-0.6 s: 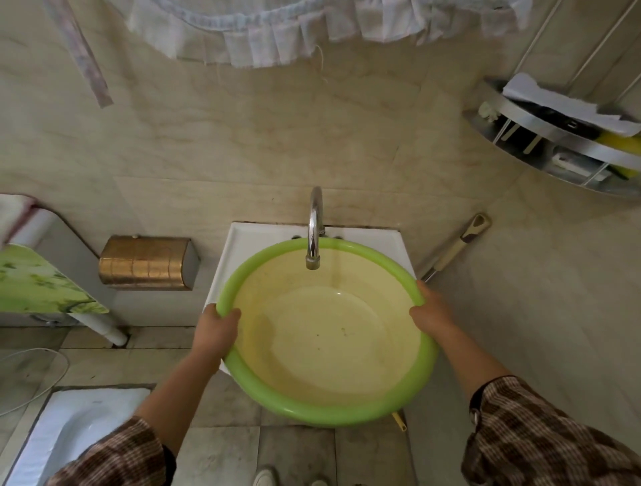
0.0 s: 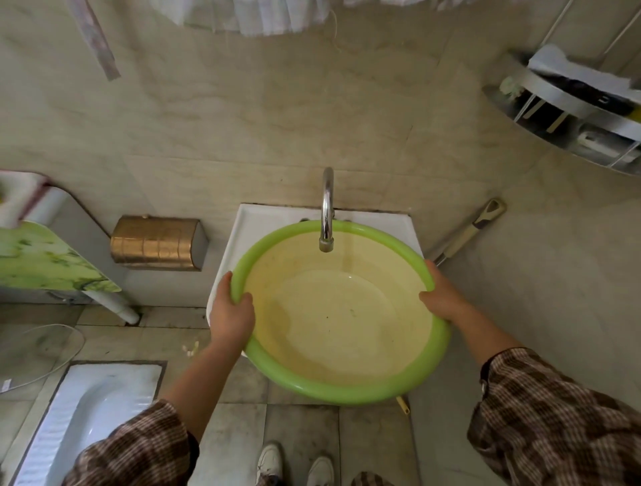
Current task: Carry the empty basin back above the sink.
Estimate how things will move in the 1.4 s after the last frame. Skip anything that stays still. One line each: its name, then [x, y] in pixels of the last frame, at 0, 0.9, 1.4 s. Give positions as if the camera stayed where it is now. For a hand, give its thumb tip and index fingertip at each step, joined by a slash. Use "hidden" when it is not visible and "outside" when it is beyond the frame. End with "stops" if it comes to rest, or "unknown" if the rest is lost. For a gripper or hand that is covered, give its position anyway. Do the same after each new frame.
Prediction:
left hand: [245, 293]/[228, 269] [236, 288]/[221, 261] [230, 289]/[218, 261]

